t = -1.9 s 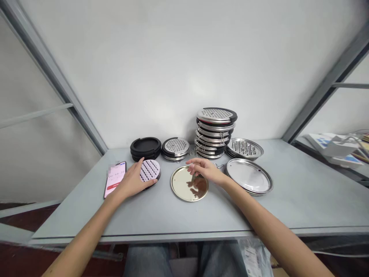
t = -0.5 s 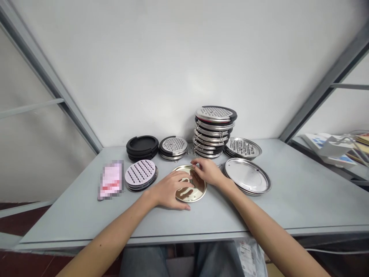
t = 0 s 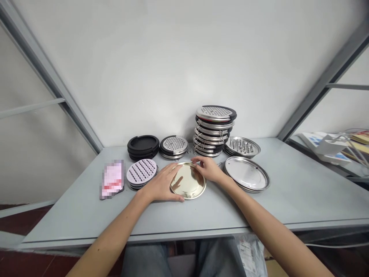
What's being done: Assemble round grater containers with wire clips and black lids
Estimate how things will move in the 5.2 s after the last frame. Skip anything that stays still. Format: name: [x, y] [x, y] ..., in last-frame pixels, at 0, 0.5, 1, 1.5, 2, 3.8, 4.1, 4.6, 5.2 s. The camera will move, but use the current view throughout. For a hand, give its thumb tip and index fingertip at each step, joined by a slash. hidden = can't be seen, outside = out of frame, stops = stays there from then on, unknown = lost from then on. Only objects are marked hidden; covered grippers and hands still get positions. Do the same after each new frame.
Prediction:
shiny gold metal plate: [188, 181] [188, 172] [190, 170] [188, 169] [187, 169] [244, 171] stops
left hand: [183, 202]/[184, 165] [184, 195]/[181, 158] [185, 192]/[180, 157] [183, 190]/[181, 157] [184, 189]/[181, 157] [179, 176]/[180, 165] [179, 175]/[179, 165] [178, 177]/[182, 172] [178, 177]/[182, 175]
right hand: [194, 165]/[190, 161] [196, 157]/[196, 153] [197, 156]/[198, 151] [198, 155]/[199, 150] [198, 155]/[198, 150] [259, 166]/[256, 165] [258, 164]/[254, 163] [235, 168]/[230, 169] [185, 165]/[180, 153]

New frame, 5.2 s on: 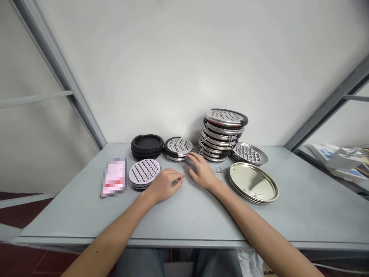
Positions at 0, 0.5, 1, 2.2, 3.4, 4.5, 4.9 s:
black plastic lid: [178, 147] [180, 148] [183, 150] [188, 168] [193, 185] stops
perforated steel grater cover: [179, 145] [181, 146] [185, 148] [190, 163] [194, 180] [195, 177] [193, 180]
left hand: [183, 180]/[186, 179] [183, 181]/[186, 179] [183, 181]/[185, 179] [179, 175]/[186, 165] [189, 204]/[190, 167] [191, 200]/[181, 161] [193, 204]/[183, 164]
right hand: [190, 168]/[185, 156] [189, 167]/[185, 153] [192, 163]/[187, 153] [205, 174]/[197, 164] [203, 202]/[194, 170] [203, 197]/[197, 171] [200, 202]/[193, 174]

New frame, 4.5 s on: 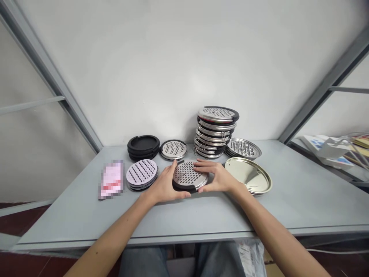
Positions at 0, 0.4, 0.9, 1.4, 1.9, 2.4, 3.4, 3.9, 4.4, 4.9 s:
black plastic lid: [189, 178] [188, 180] [188, 180] [186, 186] [186, 187] [186, 184] [167, 188] [197, 182] [174, 166] [162, 130]
perforated steel grater cover: [190, 174] [189, 177] [188, 177] [196, 175] [206, 170] [210, 154] [194, 167] [191, 171] [188, 174] [188, 174]
perforated steel base tray: hidden hidden hidden [197, 179] [207, 175] [209, 158] [194, 170] hidden hidden hidden
left hand: [188, 196]/[177, 160] [190, 201]/[179, 162] [189, 201]/[180, 161] [186, 203]/[184, 163] [177, 208]/[185, 166] [186, 209]/[185, 170] [151, 206]/[162, 194] [176, 196]/[183, 190] [151, 159]/[156, 143] [143, 153]/[144, 148]
right hand: [199, 193]/[193, 168] [196, 198]/[189, 171] [197, 199]/[189, 172] [212, 182]/[201, 165] [229, 165]/[211, 161] [230, 156]/[216, 149] [203, 179]/[201, 165] [208, 156]/[196, 158] [193, 159]/[188, 151] [171, 131]/[176, 125]

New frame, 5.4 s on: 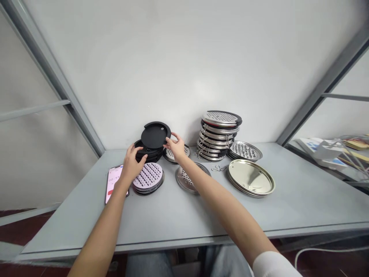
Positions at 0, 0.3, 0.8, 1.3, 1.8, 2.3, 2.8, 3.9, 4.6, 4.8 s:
black plastic lid: [156, 135] [159, 138] [158, 145] [152, 144] [153, 145] [151, 145] [147, 145] stops
left hand: [145, 155]/[143, 148] [145, 156]/[145, 152] [143, 156]/[143, 152] [144, 156]/[143, 152] [145, 156]/[144, 152] [145, 157]/[145, 152] [146, 156]/[137, 146] [164, 162]/[165, 157] [192, 175]/[197, 170] [183, 178]/[189, 172]
right hand: [166, 137]/[169, 132] [170, 137]/[173, 133] [169, 142]/[171, 140] [161, 143]/[166, 142] [161, 143]/[164, 139] [159, 143]/[162, 138] [157, 142]/[157, 138] [192, 161]/[187, 159] [196, 195]/[186, 166] [195, 192]/[186, 169]

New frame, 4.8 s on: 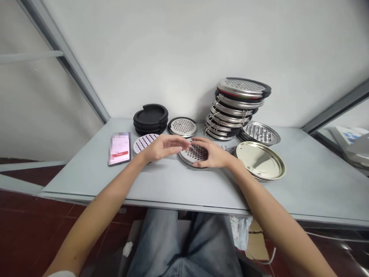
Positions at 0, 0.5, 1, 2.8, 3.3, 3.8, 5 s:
perforated steel grater cover: [195, 153] [196, 148] [204, 140] [297, 131] [263, 127] [265, 130] [265, 130]
left hand: [182, 150]/[190, 145] [189, 145]/[191, 140] [188, 148]/[187, 127] [193, 162]/[195, 149] [192, 159]/[195, 149] [193, 172]/[196, 154] [184, 160]/[187, 144]
right hand: [194, 166]/[189, 143] [196, 161]/[191, 143] [215, 143]/[200, 134] [327, 133]/[327, 130] [284, 129]/[281, 127] [305, 132]/[301, 124] [203, 139]/[198, 139]

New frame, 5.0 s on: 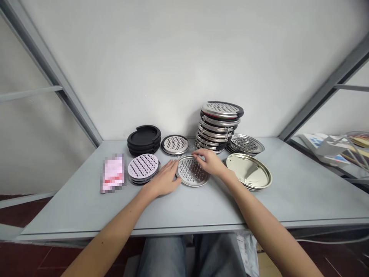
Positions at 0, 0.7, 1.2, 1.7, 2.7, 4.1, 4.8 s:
perforated steel base tray: [193, 171] [192, 181] [192, 183] stops
left hand: [180, 178]/[181, 161] [174, 175]/[187, 165] [179, 172]/[186, 170] stops
right hand: [195, 156]/[191, 156] [193, 161]/[190, 161] [194, 168]/[193, 167] [195, 168]/[193, 168] stops

